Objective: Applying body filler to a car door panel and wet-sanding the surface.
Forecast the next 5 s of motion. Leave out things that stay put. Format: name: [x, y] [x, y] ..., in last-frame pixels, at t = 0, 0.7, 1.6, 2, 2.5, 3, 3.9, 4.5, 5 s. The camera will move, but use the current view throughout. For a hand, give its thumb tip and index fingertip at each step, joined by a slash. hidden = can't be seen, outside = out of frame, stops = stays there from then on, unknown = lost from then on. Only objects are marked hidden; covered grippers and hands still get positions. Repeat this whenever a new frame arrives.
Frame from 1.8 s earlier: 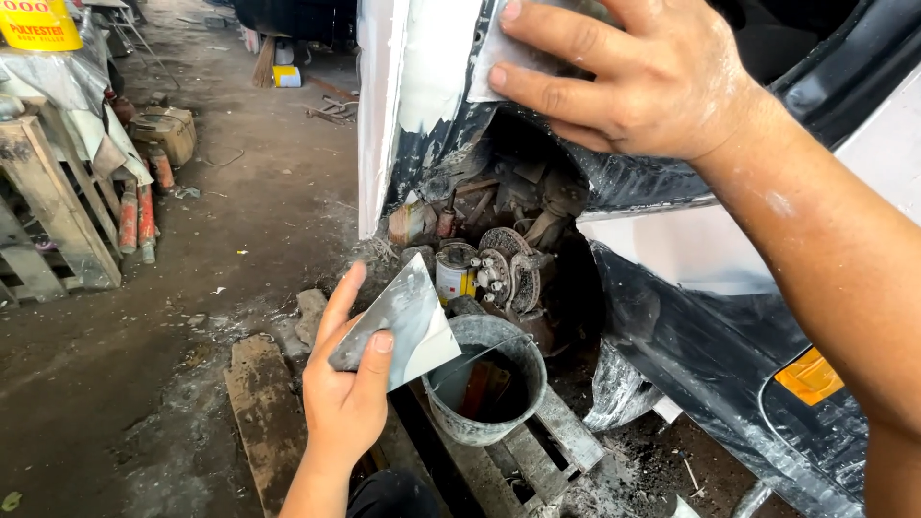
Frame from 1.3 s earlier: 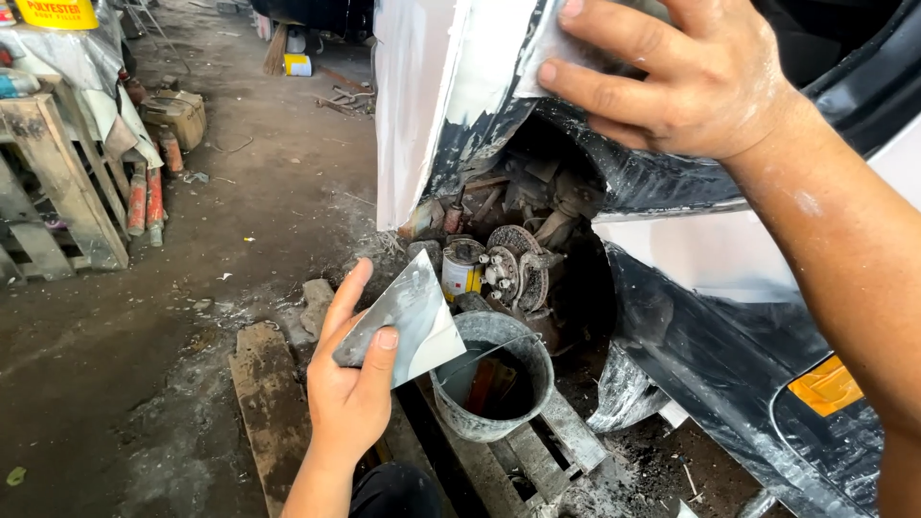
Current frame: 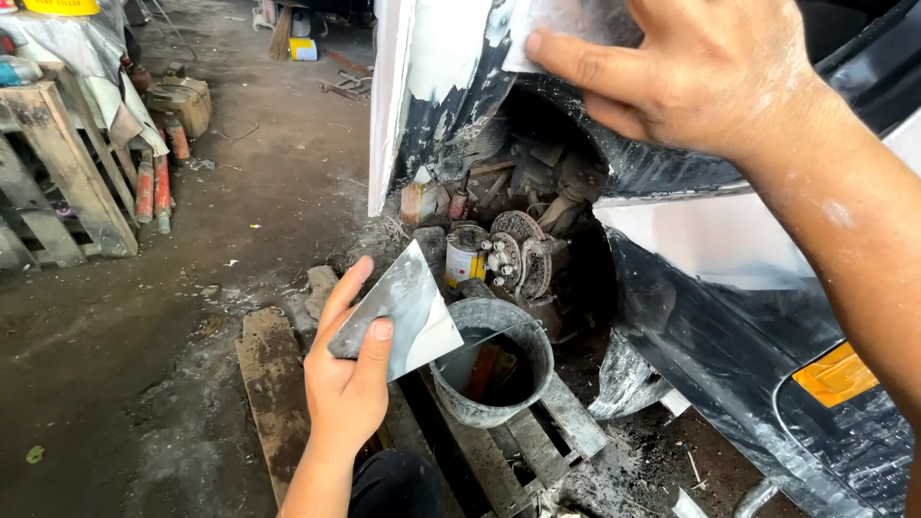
wide metal putty scraper: [404, 315] [404, 318] [415, 346] [437, 345] [403, 344] [384, 336] [392, 339] stops
small metal filler spreader: [561, 29] [535, 64] [512, 336] [456, 392] [492, 351] [524, 286] [584, 121] [580, 106] [622, 109]
left hand: [385, 319]/[377, 280] [384, 321]/[370, 276] [382, 343]/[393, 321] [420, 363]/[420, 347] [372, 335]/[383, 318] [367, 349]/[366, 334] [378, 351]/[376, 338] stops
right hand: [603, 98]/[556, 53] [575, 101]/[536, 92] [520, 391]/[501, 352] [472, 432]/[448, 407] [492, 396]/[480, 357] [522, 335]/[498, 318] [614, 137]/[566, 147] [590, 136]/[556, 131] [628, 135]/[584, 126]

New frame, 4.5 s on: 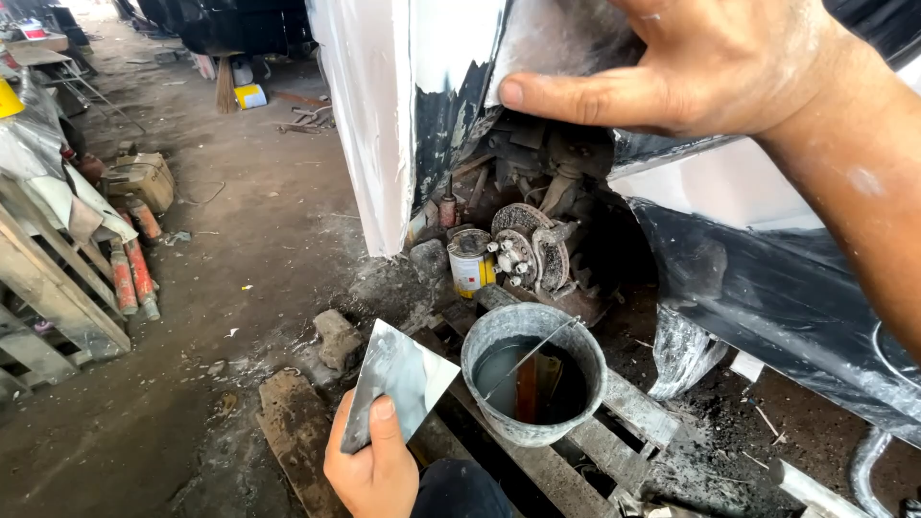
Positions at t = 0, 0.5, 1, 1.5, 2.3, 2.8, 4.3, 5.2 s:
wide metal putty scraper: [401, 378] [400, 375] [399, 378] [398, 371] [400, 363] [432, 354] [342, 415] [367, 404]
small metal filler spreader: [554, 43] [607, 36] [580, 31] [603, 16] outside [536, 361] [544, 265] [525, 91]
left hand: [383, 398]/[379, 380] [382, 394]/[377, 378] [382, 396]/[378, 378] [382, 389]/[378, 373] [377, 381]/[373, 360] [406, 357]/[414, 327] [335, 441]/[329, 410] [350, 426]/[349, 403]
right hand: [574, 81]/[532, 85] [622, 69]/[564, 70] [605, 63]/[541, 78] unknown

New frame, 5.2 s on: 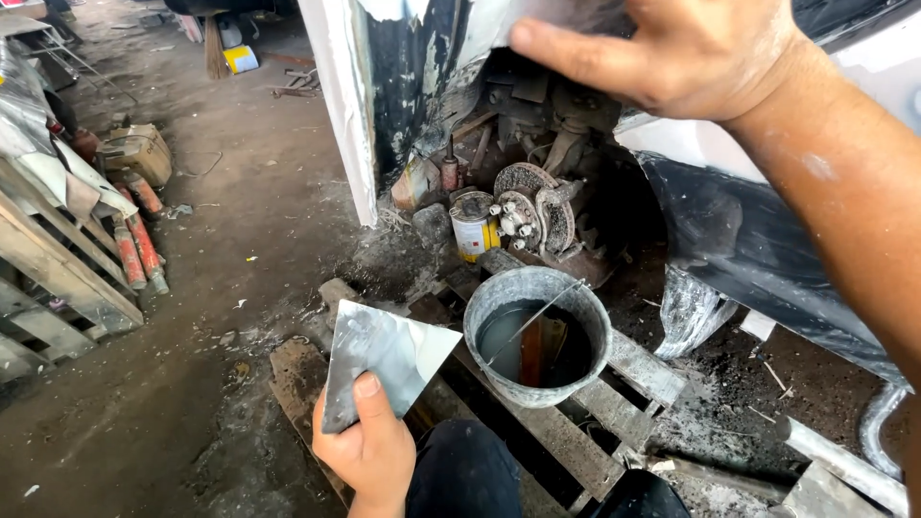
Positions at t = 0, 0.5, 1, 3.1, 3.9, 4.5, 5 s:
wide metal putty scraper: [381, 358] [384, 355] [391, 348] [337, 388] [446, 358] [414, 360] [426, 367]
small metal filler spreader: [525, 22] [514, 48] [577, 101] hidden [486, 342] [476, 387] [508, 373]
left hand: [367, 379]/[364, 358] [369, 377]/[366, 362] [369, 366]/[371, 342] [328, 406]/[321, 379] [448, 368]/[442, 345] [399, 365]/[402, 348] [407, 373]/[402, 360]
right hand: [599, 54]/[545, 58] [559, 84]/[513, 92] [572, 166]/[537, 141] unknown

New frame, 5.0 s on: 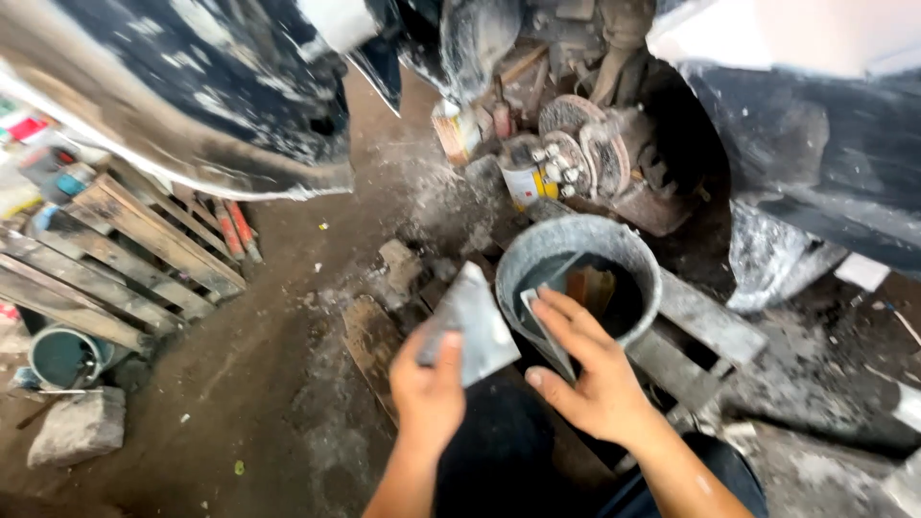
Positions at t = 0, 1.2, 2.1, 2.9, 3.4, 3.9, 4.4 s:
wide metal putty scraper: [469, 328] [487, 329] [449, 393] hidden hidden hidden hidden
small metal filler spreader: [548, 332] [550, 310] [556, 363] [490, 455] [451, 448] [450, 464] [443, 473]
left hand: [450, 335]/[448, 322] [466, 341]/[464, 323] [432, 404]/[433, 392] outside/[467, 506] outside/[435, 492] outside/[431, 496] outside/[446, 494]
right hand: [539, 374]/[526, 317] [559, 360]/[533, 317] [572, 380]/[560, 337] [509, 494]/[499, 441] [465, 483]/[452, 439] [465, 496]/[454, 446] [461, 517]/[449, 458]

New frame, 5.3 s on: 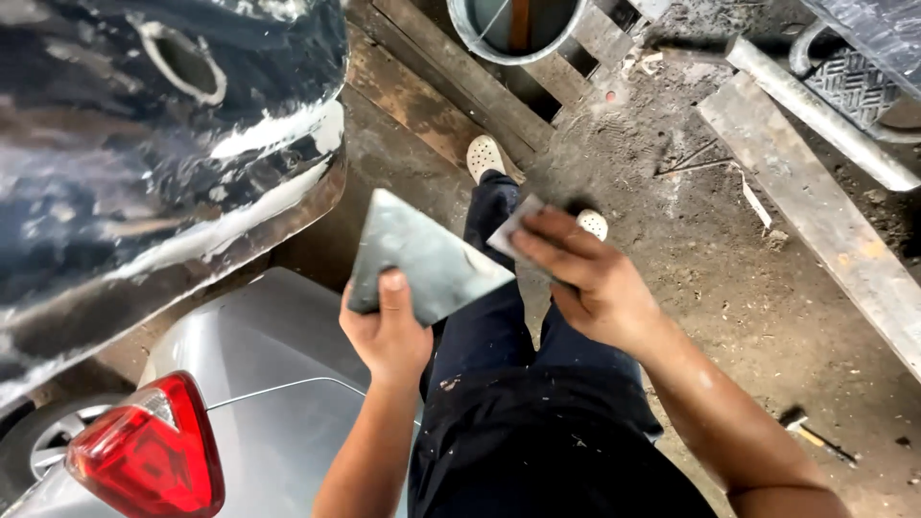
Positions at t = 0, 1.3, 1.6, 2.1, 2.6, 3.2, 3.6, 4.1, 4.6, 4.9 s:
wide metal putty scraper: [417, 260] [379, 346] [377, 350] [370, 351] [372, 360] [368, 351] [366, 332] [295, 412] [346, 362] [344, 367]
small metal filler spreader: [527, 235] [381, 208] [388, 214] [381, 222] [403, 206] [414, 209] [468, 332] [439, 309] [355, 220] [362, 247]
left hand: [399, 272]/[399, 250] [372, 350]/[369, 326] [370, 351]/[367, 327] [358, 360]/[353, 330] [358, 368]/[354, 338] [345, 367]/[337, 332] [335, 350]/[333, 320] [283, 450]/[264, 404] [307, 385]/[308, 300] [304, 390]/[320, 328]
right hand: [556, 286]/[509, 245] [434, 248]/[375, 202] [444, 251]/[385, 205] [431, 258]/[378, 215] [444, 238]/[398, 203] [460, 240]/[408, 206] [515, 360]/[452, 343] [487, 338]/[427, 316] [402, 273]/[353, 205] [422, 286]/[362, 231]

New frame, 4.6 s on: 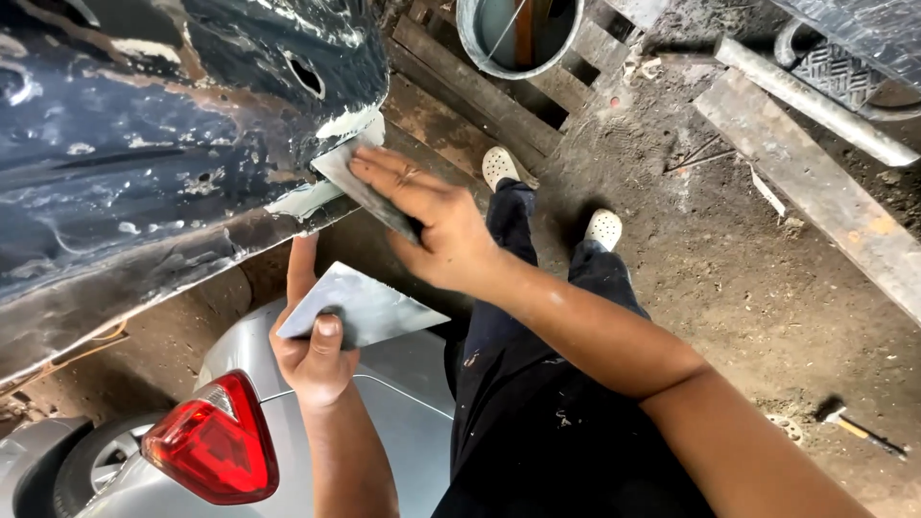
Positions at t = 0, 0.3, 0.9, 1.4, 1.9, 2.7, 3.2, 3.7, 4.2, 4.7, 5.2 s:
wide metal putty scraper: [357, 308] [356, 312] [366, 320] [366, 320] [384, 320] [387, 351] [391, 326] [415, 294] [416, 293] [435, 318] [435, 319]
small metal filler spreader: [358, 180] [365, 203] [370, 190] [394, 206] [431, 155] [449, 163] [450, 184] [490, 260] [486, 255] [434, 155] [444, 169]
left hand: [326, 322]/[322, 260] [324, 327]/[334, 283] [340, 336]/[350, 303] [340, 337]/[351, 303] [356, 333]/[364, 305] [362, 358]/[371, 344] [364, 337]/[363, 307] [393, 301]/[384, 279] [415, 311]/[398, 294] [423, 322]/[416, 302] [425, 324]/[417, 304]
right hand: [399, 227]/[356, 165] [417, 239]/[364, 186] [396, 226]/[365, 169] [443, 235]/[392, 192] [453, 182]/[422, 151] [463, 182]/[438, 168] [472, 208]/[448, 185] [525, 281]/[484, 259] [499, 296]/[478, 265] [452, 187]/[427, 155] [452, 203]/[428, 170]

